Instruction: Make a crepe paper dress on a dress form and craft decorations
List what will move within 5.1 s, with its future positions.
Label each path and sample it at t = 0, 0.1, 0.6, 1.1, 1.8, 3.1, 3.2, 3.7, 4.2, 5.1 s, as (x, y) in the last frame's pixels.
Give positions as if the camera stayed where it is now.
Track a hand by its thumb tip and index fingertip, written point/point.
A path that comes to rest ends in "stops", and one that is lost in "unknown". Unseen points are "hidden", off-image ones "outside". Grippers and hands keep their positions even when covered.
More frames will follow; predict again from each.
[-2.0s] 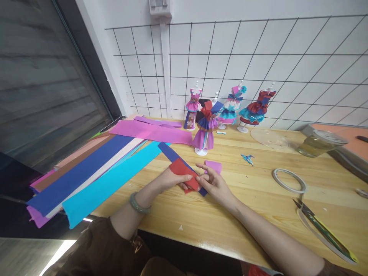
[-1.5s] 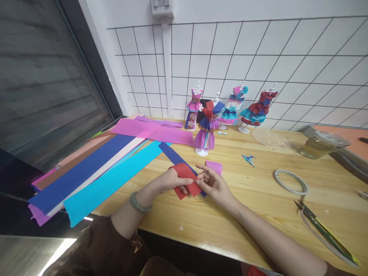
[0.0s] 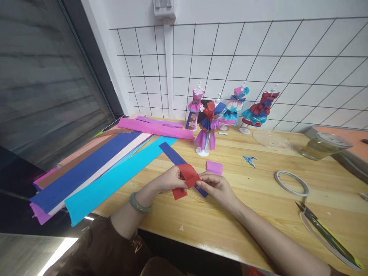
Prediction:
red crepe paper strip: (187, 177) (187, 176) (188, 175) (189, 175) (185, 172) (185, 172) (185, 172) (188, 175) (191, 176) (196, 179)
left hand: (194, 186)/(195, 179) (194, 187)/(195, 181) (195, 188)/(197, 181) (195, 191)/(198, 180) (195, 179)/(195, 172) (194, 178)/(194, 168) (194, 180)/(195, 170) (196, 183)/(196, 178) (197, 184)/(197, 180) (195, 181)/(199, 175)
right hand: (198, 183)/(195, 184) (198, 182)/(196, 184) (197, 181)/(198, 179) (198, 180)/(200, 172) (196, 182)/(196, 169) (197, 180)/(198, 164) (198, 180)/(197, 165) (198, 179)/(198, 166) (198, 179)/(199, 166) (199, 180)/(198, 180)

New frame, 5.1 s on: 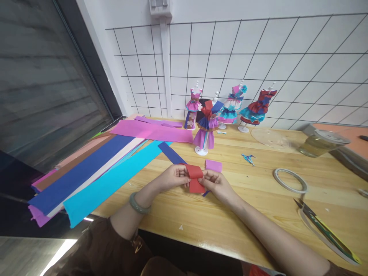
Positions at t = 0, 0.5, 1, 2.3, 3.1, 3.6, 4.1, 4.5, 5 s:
red crepe paper strip: (195, 179) (195, 175) (194, 170) (194, 178) (194, 179) (193, 178) (192, 178) (188, 171) (190, 171)

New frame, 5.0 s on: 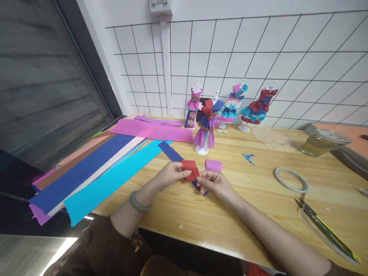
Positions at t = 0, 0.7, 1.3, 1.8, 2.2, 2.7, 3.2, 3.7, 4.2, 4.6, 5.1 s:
red crepe paper strip: (190, 170) (194, 178) (194, 176) (194, 190) (196, 187) (194, 167) (194, 174) (194, 183) stops
left hand: (192, 173)/(195, 170) (194, 178)/(198, 177) (193, 179)/(196, 175) (191, 179)/(195, 177) (189, 179)/(194, 174) (193, 174)/(195, 174) (194, 178)/(198, 173) (192, 178)/(194, 175) (190, 177)/(193, 176) (194, 180)/(195, 173) (195, 181)/(196, 174)

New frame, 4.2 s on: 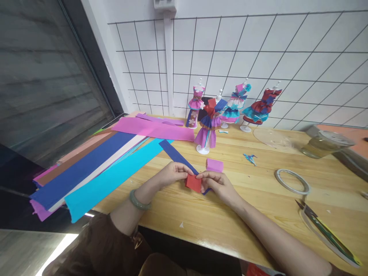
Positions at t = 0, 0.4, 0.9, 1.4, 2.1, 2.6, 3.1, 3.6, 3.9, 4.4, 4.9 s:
red crepe paper strip: (194, 183) (194, 182) (194, 184) (197, 183) (197, 187) (190, 191) (193, 190) (195, 184) stops
left hand: (191, 176)/(194, 175) (195, 179)/(196, 172) (195, 181)/(197, 173) (198, 185)/(200, 170) (199, 187)/(202, 172) (195, 195)/(206, 185) (198, 193)/(206, 179) (199, 187)/(205, 176) (198, 184)/(202, 173) stops
right hand: (202, 178)/(197, 179) (197, 179)/(197, 178) (197, 179)/(196, 181) (197, 178)/(195, 179) (196, 179)/(196, 184) (197, 195)/(194, 198) (197, 184)/(192, 186) (198, 177)/(194, 181) (199, 175)/(197, 177) (200, 176)/(197, 181) (199, 176)/(195, 180)

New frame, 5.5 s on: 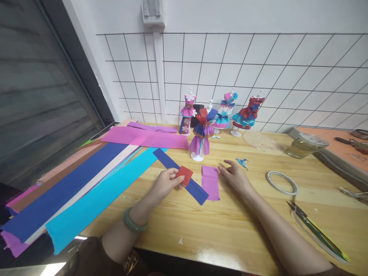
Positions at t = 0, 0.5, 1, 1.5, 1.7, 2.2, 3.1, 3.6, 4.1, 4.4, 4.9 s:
red crepe paper strip: (185, 176) (185, 176) (192, 187) (192, 185) (193, 187) (191, 184) (179, 174) (174, 173) (170, 173) stops
small pink crepe paper piece: (210, 182) (212, 168) (201, 181) (197, 183) (197, 184) (200, 183) (202, 178) (205, 182) (199, 185) (195, 187) (194, 188)
left hand: (186, 177)/(184, 176) (186, 177)/(186, 175) (193, 189)/(194, 186) (193, 186)/(191, 185) (193, 188)/(191, 188) (192, 185)/(190, 185) (181, 175)/(179, 175) (172, 176)/(171, 162) (194, 186)/(195, 186) (193, 184)/(194, 185) (192, 182)/(191, 184)
right hand: (219, 168)/(222, 162) (221, 165)/(221, 156) (210, 171)/(208, 164) (207, 174)/(203, 170) (204, 176)/(197, 170) (208, 172)/(201, 167) (208, 174)/(207, 163) (208, 174)/(206, 163) (202, 181)/(199, 165) (199, 184)/(201, 161) (199, 184)/(203, 160)

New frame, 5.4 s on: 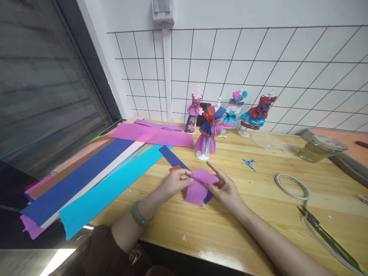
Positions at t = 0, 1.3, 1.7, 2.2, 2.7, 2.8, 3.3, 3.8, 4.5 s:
small pink crepe paper piece: (199, 186) (199, 191) (200, 187) (196, 178) (197, 179) (197, 179) (203, 188) (201, 187) (199, 182)
left hand: (196, 180)/(196, 179) (192, 182)/(198, 183) (199, 185)/(200, 179) (196, 179)/(198, 177) (195, 176)/(198, 176) (193, 172)/(198, 171) (202, 191)/(205, 186) (201, 187)/(203, 186) (198, 183)/(202, 177)
right hand: (204, 183)/(208, 161) (202, 183)/(198, 184) (205, 179)/(203, 181) (201, 189)/(200, 167) (204, 182)/(199, 180) (206, 182)/(201, 180) (211, 175)/(208, 173) (208, 177)/(204, 174) (204, 184)/(201, 182)

